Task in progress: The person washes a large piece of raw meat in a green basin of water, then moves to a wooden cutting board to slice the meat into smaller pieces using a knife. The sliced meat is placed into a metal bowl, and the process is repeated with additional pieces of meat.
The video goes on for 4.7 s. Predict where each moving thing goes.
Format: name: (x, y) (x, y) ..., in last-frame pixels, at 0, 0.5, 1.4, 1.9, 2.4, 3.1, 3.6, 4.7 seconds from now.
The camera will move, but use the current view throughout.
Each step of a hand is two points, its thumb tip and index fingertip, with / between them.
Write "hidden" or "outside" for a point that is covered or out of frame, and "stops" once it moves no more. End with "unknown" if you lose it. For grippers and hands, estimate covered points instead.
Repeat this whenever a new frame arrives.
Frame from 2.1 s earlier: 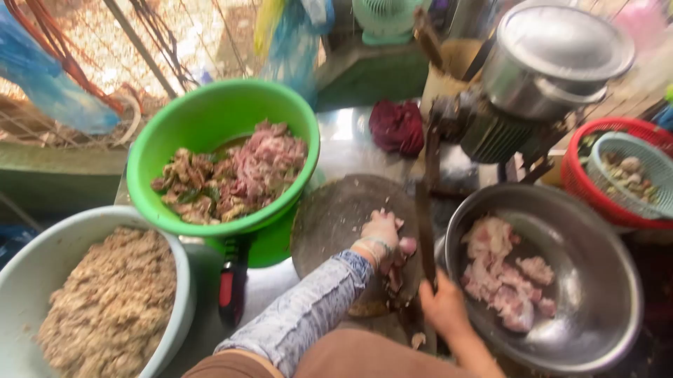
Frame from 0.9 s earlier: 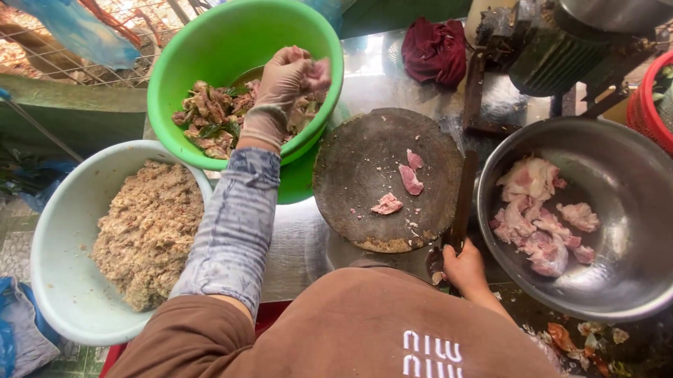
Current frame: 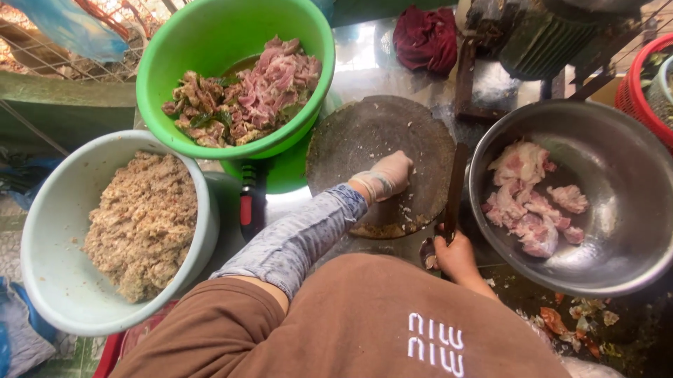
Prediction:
black-handled kitchen knife: (454, 200) (414, 183) (419, 184) stops
small bunch of raw meat scraps: (403, 173) (404, 188) hidden hidden hidden hidden hidden hidden
small fatty chunk of raw meat: (536, 234) (536, 234) (549, 195) (521, 174) (485, 167) (443, 149) (378, 168) (387, 167)
floppy raw meat trimming: (520, 166) (520, 166) (520, 166) (520, 166) (520, 166) (520, 166) (511, 147) (555, 151)
left hand: (401, 178)/(408, 174) (379, 192)/(386, 186) (389, 151)/(385, 130) (491, 186)/(484, 186) (469, 162)/(477, 153) (424, 135)/(436, 132) (362, 157)/(371, 154) (375, 155)/(381, 154)
right hand: (437, 236)/(439, 227) (413, 215)/(432, 188) (545, 199)/(545, 196) (534, 186)/(523, 172) (485, 186)/(484, 175) (504, 190)/(520, 166) (475, 184)/(477, 163) (557, 161)/(560, 141)

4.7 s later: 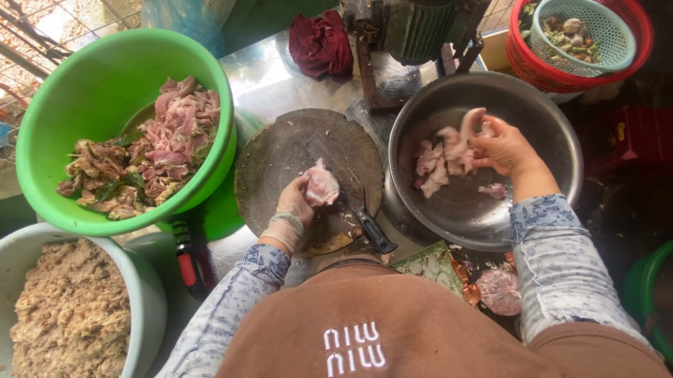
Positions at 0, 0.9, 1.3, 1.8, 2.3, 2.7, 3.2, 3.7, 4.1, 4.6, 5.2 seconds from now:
small fatty chunk of raw meat: (321, 185) (423, 179) (423, 179) (423, 179) (423, 179) (423, 179) (423, 179) hidden hidden hidden hidden
floppy raw meat trimming: (466, 134) (447, 137) hidden hidden hidden hidden hidden hidden hidden hidden hidden
left hand: (306, 176)/(312, 172) (330, 178)/(338, 175) (293, 216)/(301, 215) (296, 225)/(305, 223) (280, 238)/(290, 234) (246, 203)/(255, 204) (505, 202)/(514, 209) (644, 143)/(647, 146) (652, 166)/(654, 171) (577, 174)/(574, 183) (555, 316)/(552, 324)
right hand: (472, 141)/(471, 121) (459, 161)/(467, 161) (442, 197)/(452, 159) (424, 163)/(430, 156) (348, 254)/(337, 229) (380, 273)/(376, 249) outside outside outside outside (531, 373)/outside

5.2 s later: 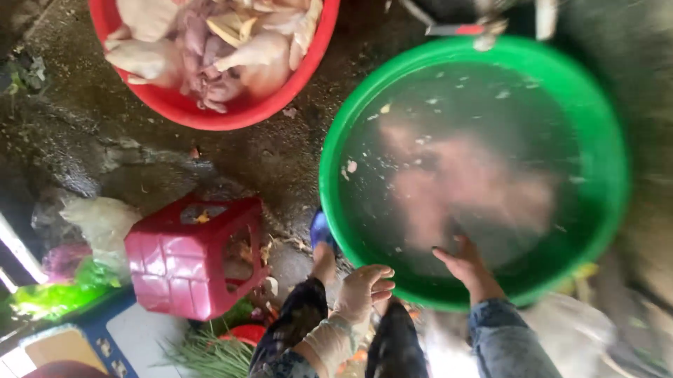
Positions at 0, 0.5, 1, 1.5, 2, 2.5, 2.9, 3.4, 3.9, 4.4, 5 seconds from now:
large red meat piece with white fat: (421, 208) (415, 198) (391, 171) (372, 182) (353, 194) (353, 194) (353, 194) (353, 194) (353, 194) (347, 196) (341, 197)
large smooth pink meat piece: (470, 173) (470, 173) (470, 173) (433, 148) (380, 163) (380, 163) (380, 163) (452, 164) (445, 168) (427, 152) (414, 162)
pale raw meat chunk: (529, 203) (529, 203) (529, 203) (529, 203) (491, 157) (457, 157) (448, 141) (400, 210) stops
pale raw meat chunk: (400, 136) (400, 136) (400, 136) (400, 136) (400, 136) (347, 131) (386, 127) (406, 124) (397, 151) (393, 125) (393, 125)
left hand: (377, 266)/(386, 267) (390, 175)/(393, 175) (378, 170)/(395, 161) (369, 180)/(375, 174) (375, 162)/(361, 161) (346, 124)/(348, 126) (385, 132)/(387, 120) (386, 133)/(381, 135) (387, 129)/(399, 137) (372, 134)/(354, 137) (357, 178)/(363, 165)
right hand: (436, 251)/(457, 236) (413, 208)/(430, 189) (393, 222)/(396, 197) (469, 136)/(469, 121) (474, 179)/(483, 165) (443, 137)/(465, 117) (442, 147)/(444, 131) (479, 151)/(463, 123) (458, 156)/(438, 145) (449, 146)/(434, 142) (431, 178)/(432, 157)

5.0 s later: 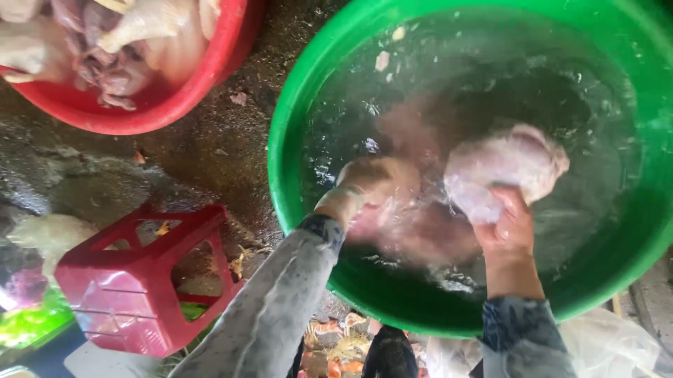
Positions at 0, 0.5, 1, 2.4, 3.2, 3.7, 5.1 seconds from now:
large red meat piece with white fat: (373, 205) (407, 234) (348, 268) hidden outside outside outside
large smooth pink meat piece: (504, 170) (503, 273) outside outside outside outside outside
left hand: (391, 176)/(401, 160) (373, 203)/(378, 197) (341, 239)/(337, 234) unknown
right hand: (495, 187)/(498, 158) (503, 280)/(497, 261) outside outside outside outside outside

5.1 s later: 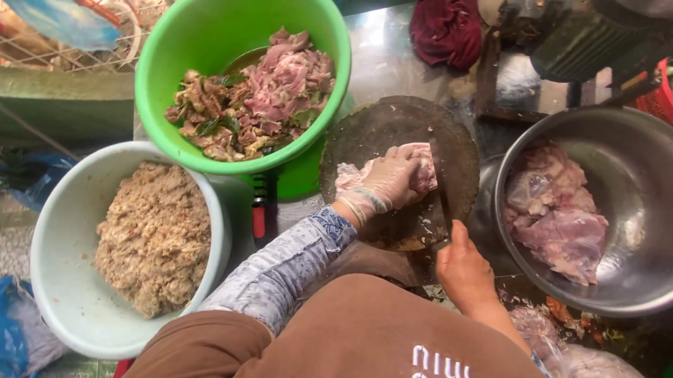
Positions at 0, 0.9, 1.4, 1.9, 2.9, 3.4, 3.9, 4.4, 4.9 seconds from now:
black-handled kitchen knife: (442, 195) (434, 174) (438, 179) (451, 195) (437, 205) (425, 169) (424, 168) (436, 200) (418, 182)
large red meat piece with white fat: (391, 174) (386, 173) (383, 177) (394, 160) (381, 177) stops
thin strip of raw meat: hidden (444, 158) (444, 158) (457, 152) hidden hidden hidden hidden hidden
left hand: (418, 193)/(418, 161) (418, 191)/(424, 163) (398, 190)/(401, 158) (443, 174)/(448, 162) (423, 188)/(415, 160) (420, 187)/(419, 160) (420, 187)/(416, 158) (421, 188)/(412, 150) (417, 186)/(414, 157)
right hand: (448, 245)/(459, 224) (438, 220)/(441, 208) (441, 217)/(449, 207) (443, 233)/(450, 207) (451, 255)/(455, 245) (431, 198)/(432, 191) (434, 216)/(436, 203) (447, 243)/(448, 230) (435, 223)/(436, 219)

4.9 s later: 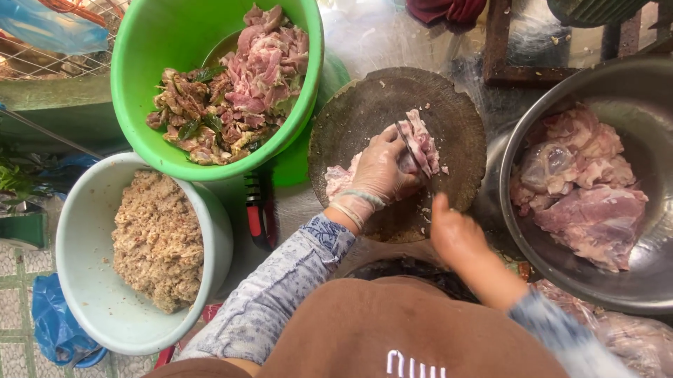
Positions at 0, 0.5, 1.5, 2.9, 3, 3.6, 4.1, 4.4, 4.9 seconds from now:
black-handled kitchen knife: (420, 168) (441, 163) (406, 145) (412, 162) (424, 187) (401, 148) (434, 179) (413, 174) (407, 169)
left hand: (415, 176)/(410, 143) (415, 183)/(402, 149) (414, 181)/(407, 151) (410, 171)/(397, 145) (410, 174)/(398, 148) (409, 186)/(397, 156) (397, 176)/(378, 144) (403, 171)/(384, 149) (397, 175)/(388, 147)
right hand: (441, 210)/(443, 205) (451, 216)/(457, 205) (433, 197)/(433, 170) (430, 203)/(429, 184) (445, 227)/(441, 204) (430, 189)/(428, 173) (449, 227)/(456, 218) (445, 223)/(441, 208) (439, 217)/(436, 202)

